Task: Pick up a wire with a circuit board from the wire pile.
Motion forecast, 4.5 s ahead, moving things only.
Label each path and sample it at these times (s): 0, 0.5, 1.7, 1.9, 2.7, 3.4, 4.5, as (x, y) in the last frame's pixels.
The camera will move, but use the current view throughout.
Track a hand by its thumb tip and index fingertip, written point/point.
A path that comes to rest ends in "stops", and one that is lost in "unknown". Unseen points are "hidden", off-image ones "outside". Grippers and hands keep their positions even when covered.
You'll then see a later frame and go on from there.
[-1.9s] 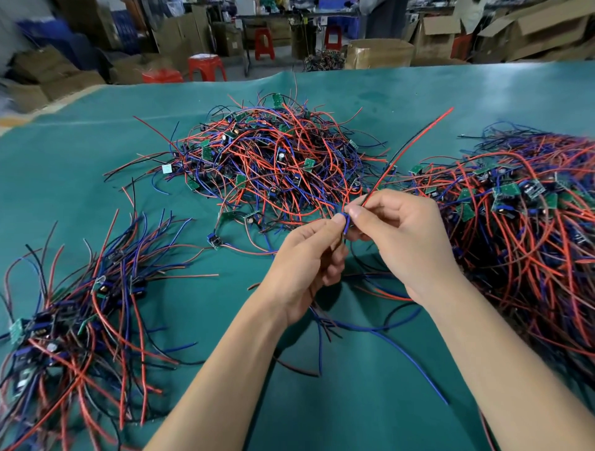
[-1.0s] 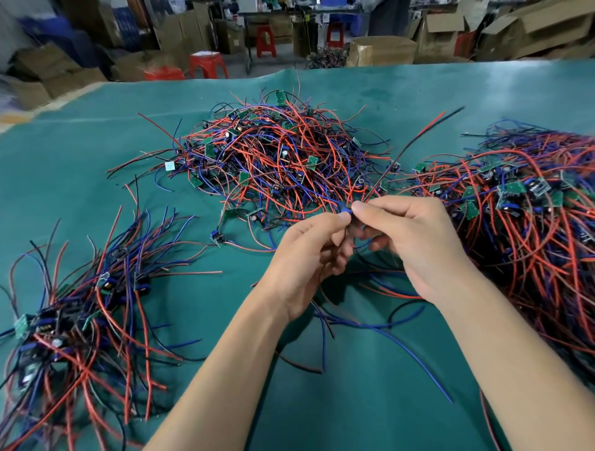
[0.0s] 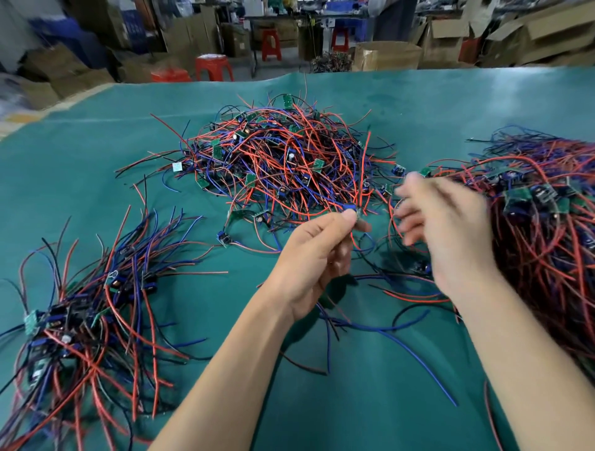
small circuit board with red, black and blue wires: (351, 210) (380, 202) hidden hidden hidden hidden hidden
small circuit board with red, black and blue wires: (224, 238) (224, 238) (224, 238) (224, 238) (224, 238) (280, 260) (379, 205)
left hand: (354, 214)/(369, 233) (363, 236)/(377, 244) (319, 230)/(331, 225) (320, 230)/(332, 226) (303, 239)/(307, 231) (347, 220)/(353, 214) (364, 235)/(378, 228)
right hand: (410, 178)/(399, 196) (370, 199)/(371, 203) (356, 249)/(350, 244) (376, 216)/(365, 209) (368, 254)/(347, 234) (337, 255)/(324, 231) (388, 195)/(386, 190)

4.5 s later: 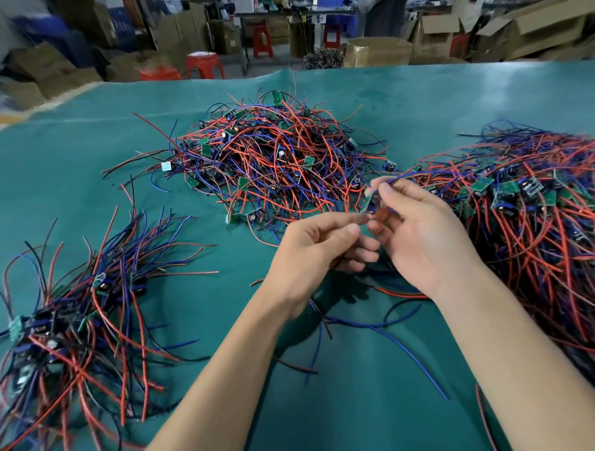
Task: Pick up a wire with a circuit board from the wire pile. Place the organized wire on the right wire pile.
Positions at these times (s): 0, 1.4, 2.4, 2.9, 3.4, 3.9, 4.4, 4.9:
small circuit board with red, black and blue wires: (369, 201) (359, 236) (349, 228) hidden hidden hidden hidden hidden
small circuit board with red, black and blue wires: (254, 217) (254, 217) (254, 217) (254, 217) (261, 218) (281, 200) (294, 215) (334, 237)
left hand: (354, 231)/(368, 224) (357, 236)/(376, 246) (345, 236)/(350, 224) (342, 256)/(362, 260) (304, 238)/(312, 226) (311, 233)/(321, 228) (329, 228)/(339, 214) (314, 217)/(312, 206)
right hand: (378, 190)/(376, 186) (364, 204)/(367, 212) (346, 217)/(348, 221) unknown

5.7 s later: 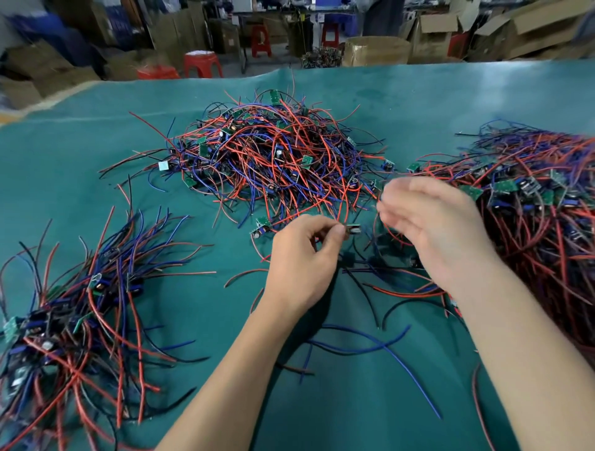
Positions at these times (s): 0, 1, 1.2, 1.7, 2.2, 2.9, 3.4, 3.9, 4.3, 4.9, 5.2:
small circuit board with red, black and blue wires: (351, 230) (395, 192) (365, 211) (340, 219) (353, 225) (336, 213) (344, 216) (358, 194) hidden hidden hidden
left hand: (339, 226)/(345, 234) (359, 241)/(374, 225) (360, 231)/(375, 229) (348, 225)/(336, 237) (357, 227)/(350, 239) (344, 220)/(341, 233) (351, 223)/(348, 233) (347, 232)/(359, 244) unknown
right hand: (385, 194)/(390, 187) (402, 197)/(396, 179) (368, 217)/(358, 200) (348, 211)/(336, 213) (428, 178)/(419, 189) (345, 209)/(343, 210) (453, 171)/(435, 179) (354, 200)/(355, 213) unknown

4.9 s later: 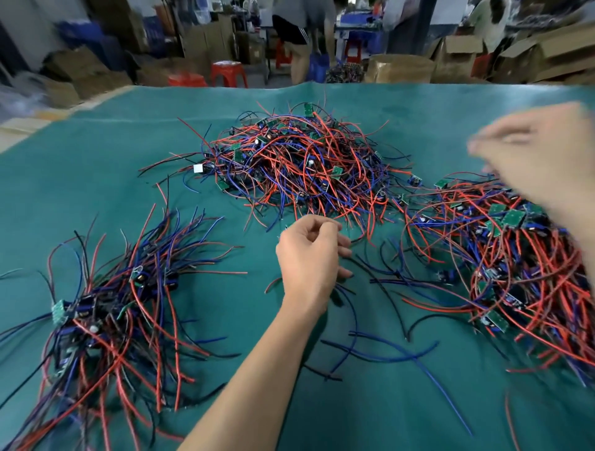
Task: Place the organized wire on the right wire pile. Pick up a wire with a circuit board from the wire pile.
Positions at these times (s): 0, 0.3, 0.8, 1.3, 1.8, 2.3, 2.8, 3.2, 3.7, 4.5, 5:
small circuit board with red, black and blue wires: hidden (350, 190) (385, 186) (358, 254) (361, 272) (384, 250) (381, 241) (380, 250) (382, 249) (362, 232) (416, 219)

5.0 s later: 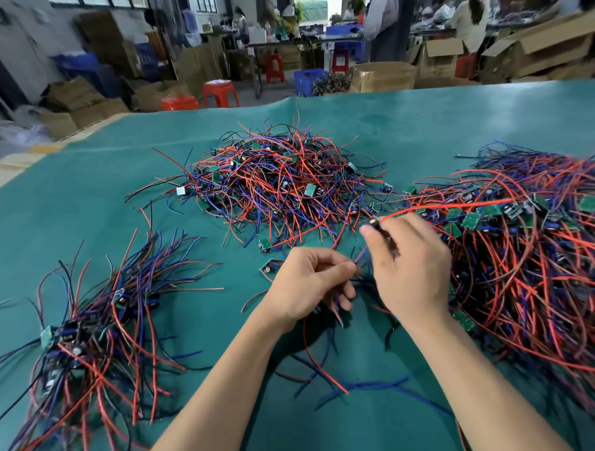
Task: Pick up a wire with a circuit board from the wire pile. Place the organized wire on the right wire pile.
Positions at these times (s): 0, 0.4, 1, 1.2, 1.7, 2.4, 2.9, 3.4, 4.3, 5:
small circuit board with red, black and blue wires: (376, 228) (499, 217) hidden hidden hidden hidden hidden hidden hidden hidden
small circuit board with red, black and blue wires: hidden hidden (351, 210) (351, 210) (351, 205) (364, 207) (345, 259) (353, 254) (334, 235) (513, 129)
left hand: (351, 266)/(355, 275) (344, 268)/(349, 271) (299, 249)/(307, 240) (316, 263)/(323, 253) (314, 265)/(316, 260) (317, 241)/(327, 243) (352, 267)/(352, 259) (348, 263)/(356, 275) (333, 244)/(351, 253) (346, 257)/(357, 272)
right hand: (370, 224)/(378, 232) (480, 189)/(495, 240) (352, 276)/(347, 273) (374, 271)/(365, 267) (350, 214)/(349, 200) (362, 208)/(368, 196) (340, 248)/(350, 246) (356, 244)/(355, 240) (398, 207)/(393, 220) (502, 119)/(498, 121)

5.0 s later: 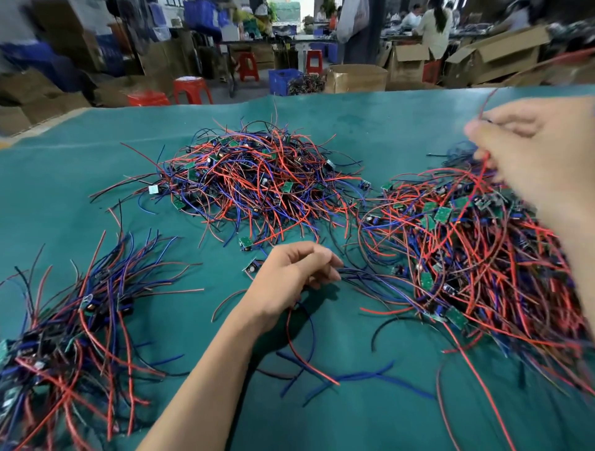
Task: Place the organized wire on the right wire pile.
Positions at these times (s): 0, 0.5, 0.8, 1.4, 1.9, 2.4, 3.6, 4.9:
small circuit board with red, black and blue wires: hidden hidden hidden hidden hidden (318, 183) (339, 239) (331, 244)
left hand: (329, 253)/(340, 267) (328, 259)/(339, 267) (329, 258)/(339, 266) (326, 261)/(337, 267) (325, 262)/(337, 266) (312, 255)/(323, 251) (312, 246)/(326, 234) (322, 245)/(328, 267)
right hand: (473, 116)/(469, 118) (402, 340)/(398, 302) (463, 320)/(427, 292) (385, 281)/(386, 267) (348, 221)/(346, 214) (318, 189)/(313, 185) (344, 242)/(331, 227) (335, 235)/(332, 236)

